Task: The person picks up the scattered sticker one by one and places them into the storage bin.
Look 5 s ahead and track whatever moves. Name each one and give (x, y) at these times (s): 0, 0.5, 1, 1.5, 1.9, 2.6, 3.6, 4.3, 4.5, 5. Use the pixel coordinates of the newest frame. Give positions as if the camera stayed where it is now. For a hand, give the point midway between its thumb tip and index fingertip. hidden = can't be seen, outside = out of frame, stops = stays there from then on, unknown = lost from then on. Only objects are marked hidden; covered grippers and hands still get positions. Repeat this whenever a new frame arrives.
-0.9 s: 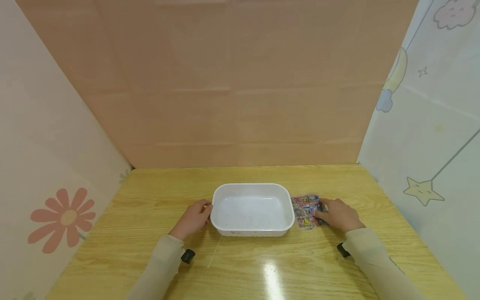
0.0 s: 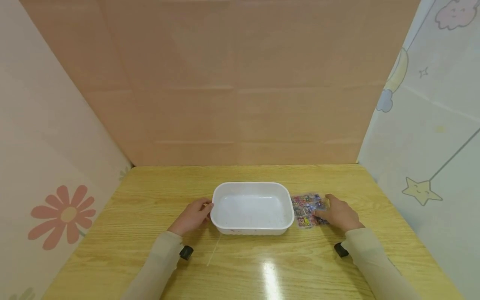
clear sticker sheet with red and blue cartoon figures: (311, 209) (314, 210) (317, 208) (320, 201) (322, 193) (308, 185) (275, 200) (265, 206) (264, 207) (262, 211)
right hand: (326, 206) (332, 207) (338, 200) (341, 192) (344, 185) (332, 181) (294, 193) (279, 200) stops

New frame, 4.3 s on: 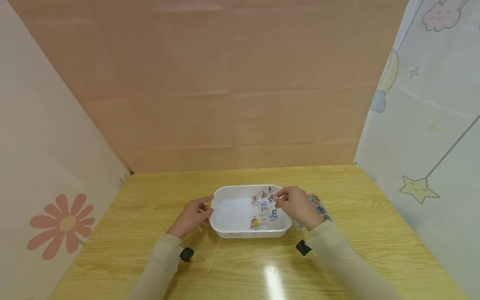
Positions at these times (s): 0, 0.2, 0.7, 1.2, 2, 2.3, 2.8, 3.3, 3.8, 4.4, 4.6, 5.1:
clear sticker sheet with red and blue cartoon figures: (265, 208) (264, 209) (261, 213) (244, 215) stops
right hand: (279, 201) (279, 201) (276, 203) (278, 205) (285, 196) (295, 192) (318, 201) (320, 206) (320, 207) (320, 207) (320, 206) (329, 205)

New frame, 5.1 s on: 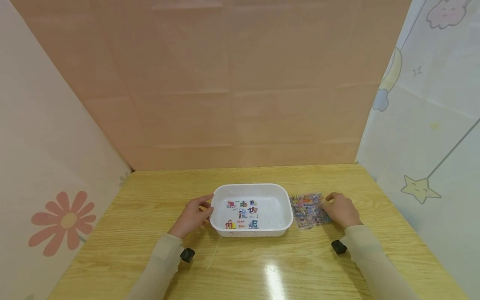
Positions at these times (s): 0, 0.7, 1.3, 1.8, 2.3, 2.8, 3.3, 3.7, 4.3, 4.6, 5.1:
clear sticker sheet with yellow, orange and blue cartoons: (311, 209) (311, 204) (314, 195) (315, 188) (304, 188) (291, 191) (275, 198) (268, 203) (261, 207) (259, 209) (255, 211)
right hand: (329, 204) (332, 199) (337, 190) (340, 183) (328, 184) (314, 188) (298, 192) (286, 196) (277, 200) (275, 201) (272, 203)

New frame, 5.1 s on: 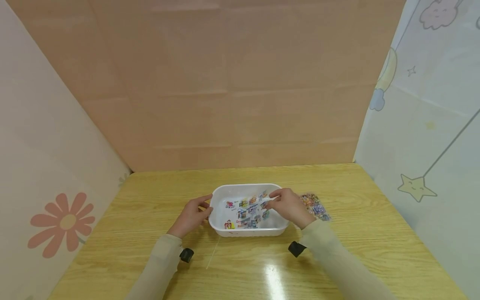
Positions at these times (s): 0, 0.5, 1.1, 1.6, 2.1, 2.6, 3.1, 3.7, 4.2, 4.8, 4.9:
clear sticker sheet with yellow, orange and blue cartoons: (253, 211) (251, 212) (250, 213) (242, 214) stops
right hand: (270, 203) (268, 205) (267, 209) (266, 209) (289, 192) (310, 200) (315, 204) (317, 205) (316, 205) (320, 206) (321, 207)

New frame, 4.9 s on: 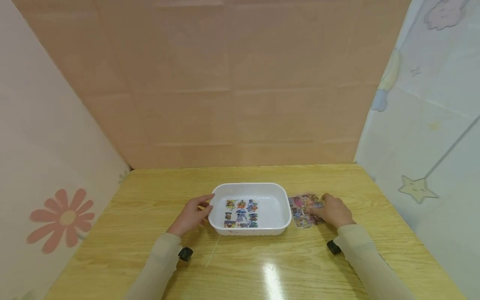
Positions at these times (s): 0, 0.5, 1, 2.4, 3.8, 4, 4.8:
clear sticker sheet with pink, yellow and purple cartoons: (307, 209) (307, 210) (309, 209) (310, 199) (303, 193) (300, 194) (289, 195)
right hand: (321, 207) (322, 209) (327, 207) (333, 192) (326, 186) (323, 187) (310, 188)

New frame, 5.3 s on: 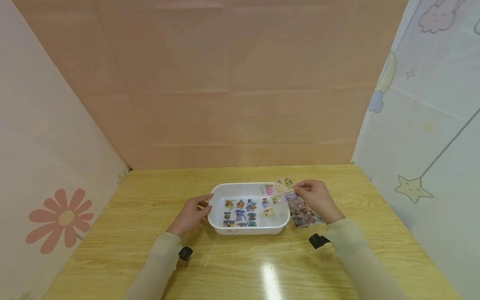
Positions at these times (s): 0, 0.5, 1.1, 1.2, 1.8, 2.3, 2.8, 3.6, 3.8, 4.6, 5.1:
clear sticker sheet with pink, yellow and purple cartoons: (279, 197) (271, 199) (262, 202) (261, 203) (254, 206) (249, 207) (246, 209) (241, 211) stops
right hand: (300, 188) (291, 192) (279, 195) (278, 196) (270, 200) (268, 200) (265, 203) (269, 198) (278, 192) (307, 200) (313, 202)

